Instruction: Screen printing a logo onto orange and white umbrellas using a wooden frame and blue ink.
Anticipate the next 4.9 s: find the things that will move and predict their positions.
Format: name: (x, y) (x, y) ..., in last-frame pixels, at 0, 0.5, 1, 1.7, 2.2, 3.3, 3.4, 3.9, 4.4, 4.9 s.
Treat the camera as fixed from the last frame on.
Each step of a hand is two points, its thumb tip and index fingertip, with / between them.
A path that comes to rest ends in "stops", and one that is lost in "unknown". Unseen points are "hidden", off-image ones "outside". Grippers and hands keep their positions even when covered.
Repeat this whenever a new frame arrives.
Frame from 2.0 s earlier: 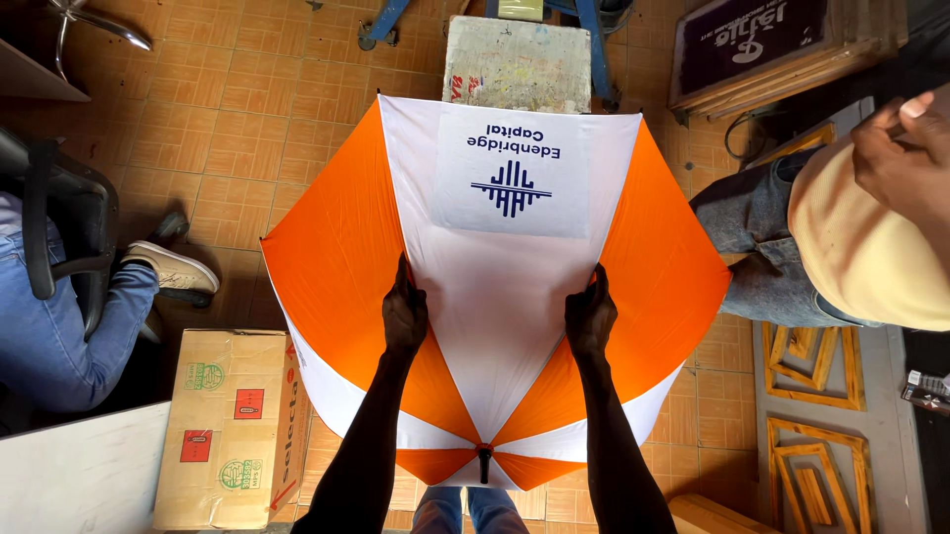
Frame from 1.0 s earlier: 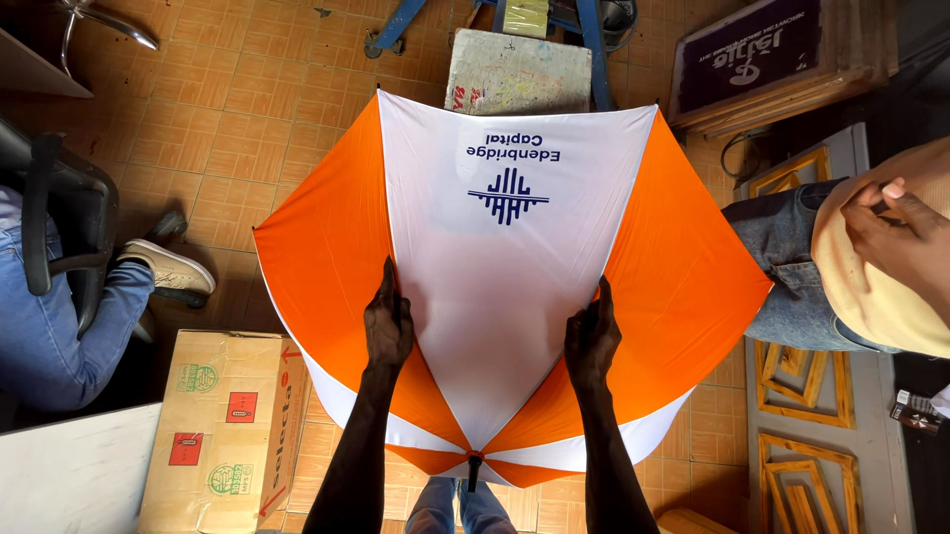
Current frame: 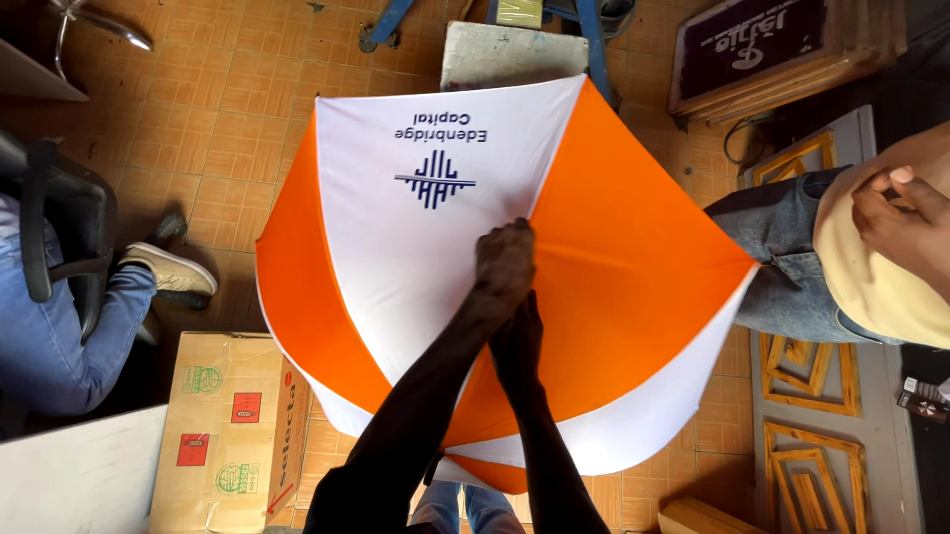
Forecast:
orange and white umbrella: (497, 282) (431, 284) (460, 273) (562, 291) (516, 299) (486, 302) (486, 300) (483, 294) (473, 298) (472, 300)
left hand: (524, 254)/(522, 230) (442, 263)/(437, 225) (310, 247)/(302, 224) (411, 263)/(397, 254) (439, 263)/(431, 236) (411, 264)/(396, 216) (409, 264)/(396, 217) (406, 259)/(396, 213) (391, 253)/(384, 215) (399, 252)/(393, 215)
right hand: (502, 313)/(497, 287) (597, 322)/(603, 323) (541, 292)/(559, 249) (507, 302)/(512, 260) (619, 335)/(684, 344) (605, 285)/(614, 257) (604, 284)/(614, 256) (598, 280)/(609, 252) (586, 279)/(595, 251) (593, 280)/(600, 252)

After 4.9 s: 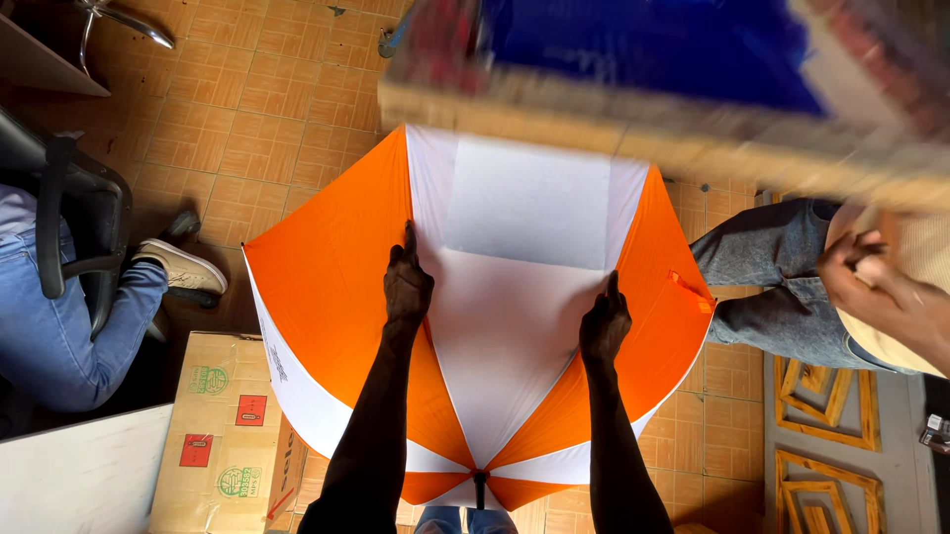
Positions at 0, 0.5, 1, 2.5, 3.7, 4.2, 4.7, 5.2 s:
orange and white umbrella: (482, 314) (481, 329) (481, 328) (484, 334) (487, 336) (486, 336) (490, 323) (491, 316)
left hand: (411, 262)/(407, 225) (414, 271)/(414, 259) (411, 278)/(415, 274) (419, 282)/(419, 272) (419, 282)/(418, 271) (420, 281)/(421, 276) (421, 280)/(415, 261) (416, 278)/(416, 266)
right hand: (606, 300)/(616, 272) (610, 301)/(603, 303) (607, 304)/(599, 313) (594, 317)/(602, 302) (595, 317)/(604, 301) (595, 316)/(603, 302) (603, 298)/(608, 301) (605, 294)/(608, 289)

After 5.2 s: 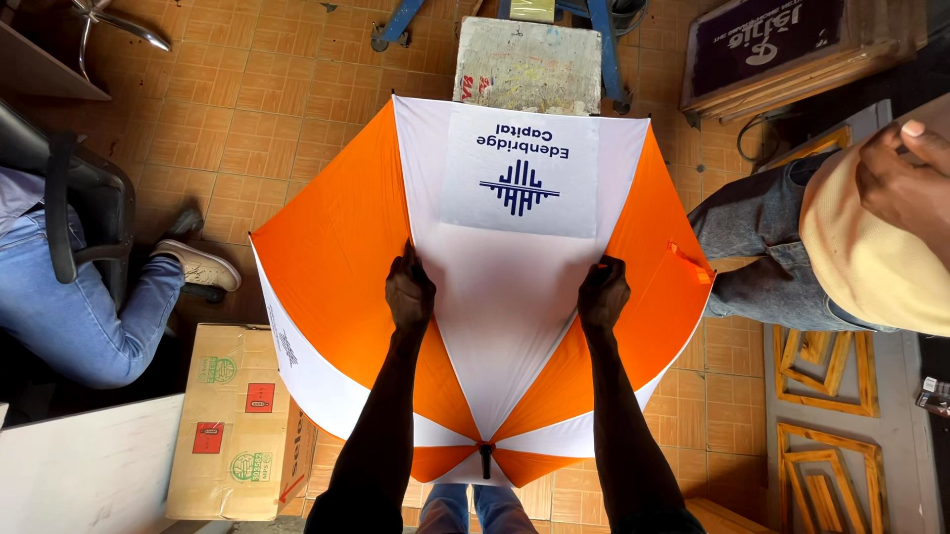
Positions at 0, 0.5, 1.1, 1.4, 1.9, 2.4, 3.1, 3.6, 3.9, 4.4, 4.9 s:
orange and white umbrella: (487, 294) (490, 283) (495, 279) (498, 274) (502, 277) (455, 257) (503, 284) (520, 295) (478, 283) (424, 281) (446, 254)
left hand: (412, 258)/(412, 246) (409, 259)/(402, 238) (398, 254)/(393, 232) (388, 256)/(381, 234) (531, 304)/(533, 270) (499, 286)/(503, 252) (380, 290)/(370, 268) (369, 297)/(349, 267) (491, 307)/(488, 309) (465, 291)/(464, 263) (420, 295)/(412, 264)
right hand: (598, 268)/(601, 263) (606, 268)/(609, 262) (609, 270)/(613, 262) (605, 275)/(613, 264) (552, 261)/(562, 247) (640, 336)/(645, 336) (595, 294)/(610, 261) (505, 279)/(515, 240) (490, 275)/(498, 236) (610, 319)/(605, 325) (612, 321)/(636, 288)

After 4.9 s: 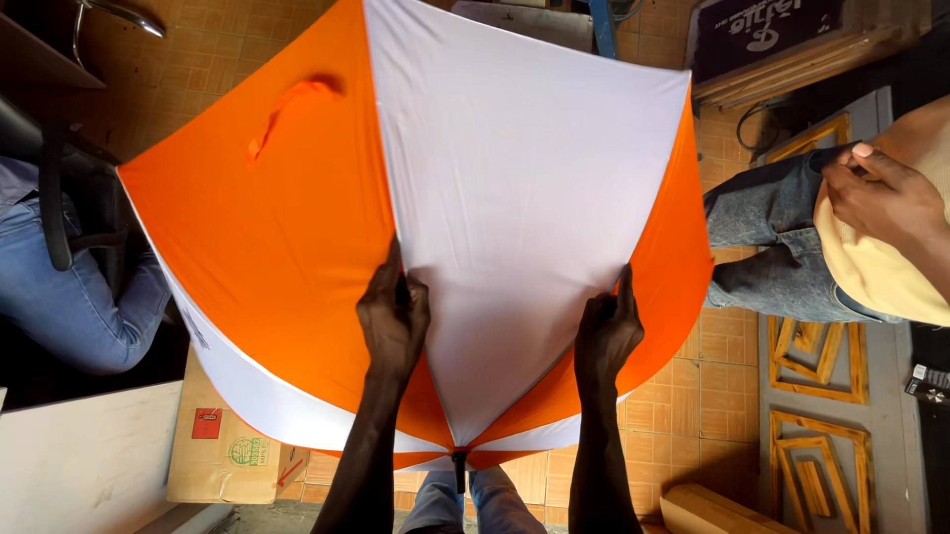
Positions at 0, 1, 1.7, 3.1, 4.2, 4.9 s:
orange and white umbrella: (438, 237) (485, 277) (490, 279) (486, 278) (481, 281) (480, 284)
left hand: (411, 277)/(404, 247) (419, 261)/(417, 242) (425, 257)/(423, 238) (427, 267)/(425, 252) (430, 262)/(426, 243) (429, 264)/(422, 240)
right hand: (604, 304)/(628, 271) (589, 287)/(604, 256) (591, 286)/(606, 255) (590, 286)/(603, 256) (589, 286)/(602, 257) (587, 287)/(597, 263)

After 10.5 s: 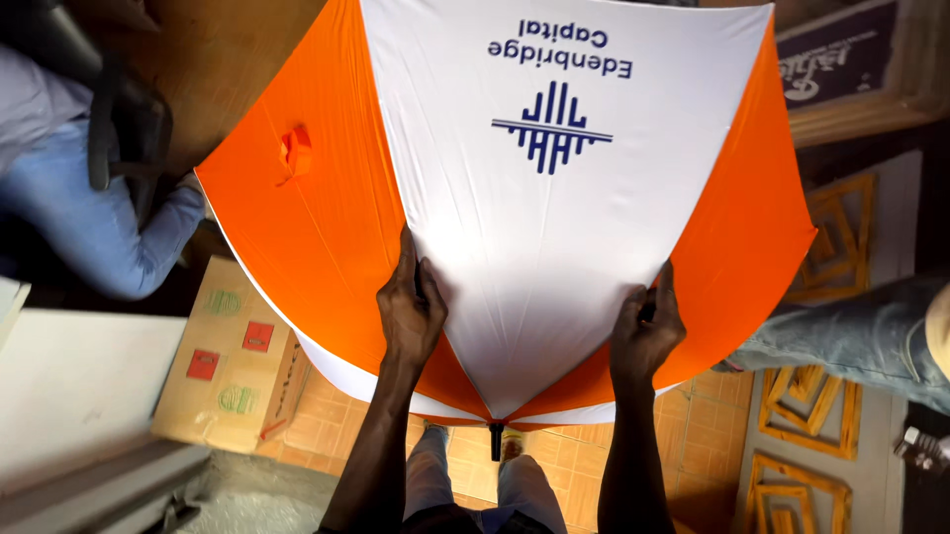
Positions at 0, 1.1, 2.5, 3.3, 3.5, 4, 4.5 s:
orange and white umbrella: (512, 208) outside outside outside outside hidden hidden
left hand: (419, 266)/(406, 229) outside outside outside outside outside outside
right hand: (645, 294)/(669, 267) (578, 511)/(550, 498) outside outside outside (619, 501)/(596, 508) outside

